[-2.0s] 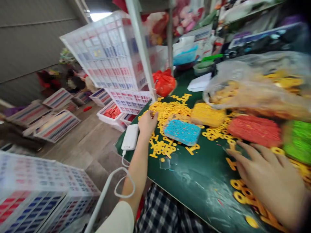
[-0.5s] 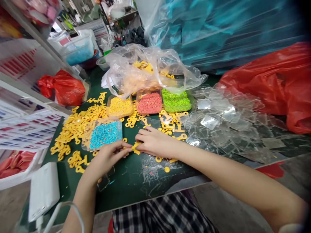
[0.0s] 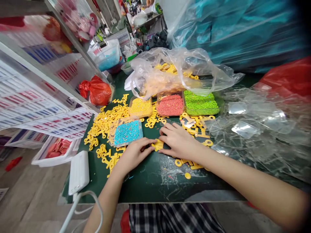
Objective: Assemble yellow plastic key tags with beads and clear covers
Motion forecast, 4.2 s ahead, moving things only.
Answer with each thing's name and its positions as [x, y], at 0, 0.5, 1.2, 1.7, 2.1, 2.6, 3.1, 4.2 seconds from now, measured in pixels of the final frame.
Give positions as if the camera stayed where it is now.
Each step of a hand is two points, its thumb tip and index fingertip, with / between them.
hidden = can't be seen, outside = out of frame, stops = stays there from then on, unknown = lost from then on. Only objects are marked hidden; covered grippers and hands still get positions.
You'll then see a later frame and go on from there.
yellow slotted plastic key tag: [158, 146] [157, 150] [154, 151] [154, 150] stops
left hand: [155, 148]/[158, 143] [156, 147]/[154, 142] [128, 125]/[127, 128] [137, 132]/[134, 131] [133, 126]/[132, 128] [155, 146]/[156, 145] stops
right hand: [158, 152]/[162, 142] [158, 153]/[156, 148] [156, 155]/[153, 151] [157, 154]/[153, 150] [157, 155]/[153, 150] [158, 156]/[160, 144] [159, 155]/[162, 146] [159, 155]/[162, 147]

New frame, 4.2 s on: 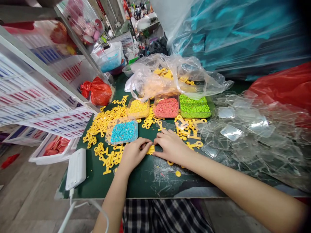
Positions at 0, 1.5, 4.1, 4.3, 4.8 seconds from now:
left hand: [151, 144]/[152, 144] [150, 148]/[150, 150] unknown

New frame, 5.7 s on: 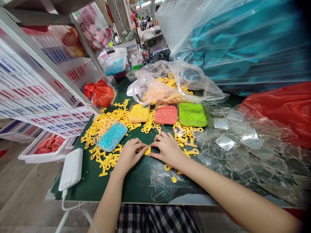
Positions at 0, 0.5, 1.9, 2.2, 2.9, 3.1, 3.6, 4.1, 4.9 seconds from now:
left hand: [147, 147]/[148, 148] [148, 149]/[151, 147] [149, 143]/[151, 142] [158, 144]/[158, 143] [160, 145]/[160, 144] [162, 146]/[161, 146] [145, 143]/[146, 143] [147, 148]/[149, 148] [146, 146]/[147, 145]
right hand: [148, 155]/[150, 148] [148, 155]/[150, 150] [162, 145]/[161, 142] [164, 141]/[163, 140] [166, 143]/[165, 140] [169, 139]/[168, 137] [160, 141]/[160, 142] [154, 152]/[154, 152] [154, 152]/[155, 153]

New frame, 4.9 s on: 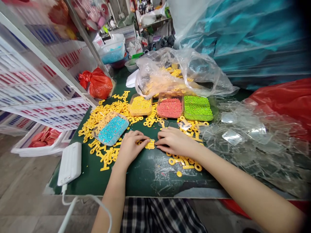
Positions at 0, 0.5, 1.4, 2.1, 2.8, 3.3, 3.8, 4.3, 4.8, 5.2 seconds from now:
left hand: [149, 140]/[149, 140] [144, 102]/[142, 102] [174, 107]/[171, 109] [152, 145]/[152, 147] [150, 134]/[151, 135] [176, 108]/[173, 111] [175, 107]/[173, 109] [149, 146]/[152, 145] [148, 145]/[151, 141] [196, 112]/[191, 115]
right hand: [157, 146]/[158, 147] [158, 143]/[162, 142] [159, 139]/[163, 140] [157, 149]/[157, 150] [158, 148]/[161, 149] [157, 147]/[161, 147] [158, 145]/[162, 145] [158, 149]/[156, 149] [157, 150]/[158, 150] [155, 147]/[153, 145]

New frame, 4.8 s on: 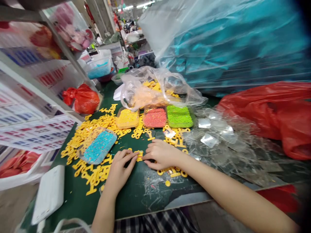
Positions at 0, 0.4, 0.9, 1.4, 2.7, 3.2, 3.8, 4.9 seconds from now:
yellow slotted plastic key tag: [138, 156] [139, 154] [141, 154] [142, 154] [138, 157] [138, 157] [138, 158] [132, 161]
small clear plastic cover: hidden hidden hidden hidden hidden hidden [161, 136] [139, 149]
left hand: [137, 158]/[140, 154] [174, 123]/[171, 126] [182, 123]/[182, 122] [179, 115]/[176, 116] [141, 162]/[143, 159] [141, 161]/[141, 158] [135, 159]/[138, 156] [129, 157]/[133, 152]
right hand: [145, 163]/[147, 162] [143, 160]/[142, 158] [142, 166]/[141, 165] [143, 165]/[146, 162] [147, 164]/[145, 164] [147, 163]/[144, 163] [156, 138]/[158, 136] [141, 143]/[135, 143]

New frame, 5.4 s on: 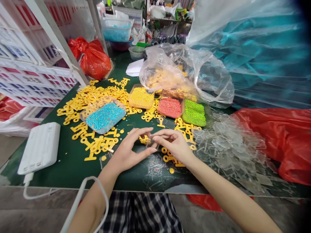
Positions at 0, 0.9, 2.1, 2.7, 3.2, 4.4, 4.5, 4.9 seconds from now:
yellow slotted plastic key tag: [144, 140] [147, 139] [145, 137] [167, 113] hidden hidden hidden hidden
small clear plastic cover: [152, 142] [148, 140] [146, 137] [169, 113] hidden hidden hidden hidden
left hand: [155, 147]/[153, 131] [148, 150]/[150, 137] [144, 141]/[144, 133] [150, 145]/[149, 126] [140, 130]/[139, 124] [145, 134]/[148, 127] [147, 137]/[149, 132] [145, 139]/[144, 138]
right hand: [152, 138]/[150, 140] [150, 137]/[148, 130] [147, 145]/[150, 136] [175, 108]/[176, 102] [185, 78]/[191, 71] [154, 131]/[147, 128] [153, 132]/[147, 127] [150, 135]/[151, 130]

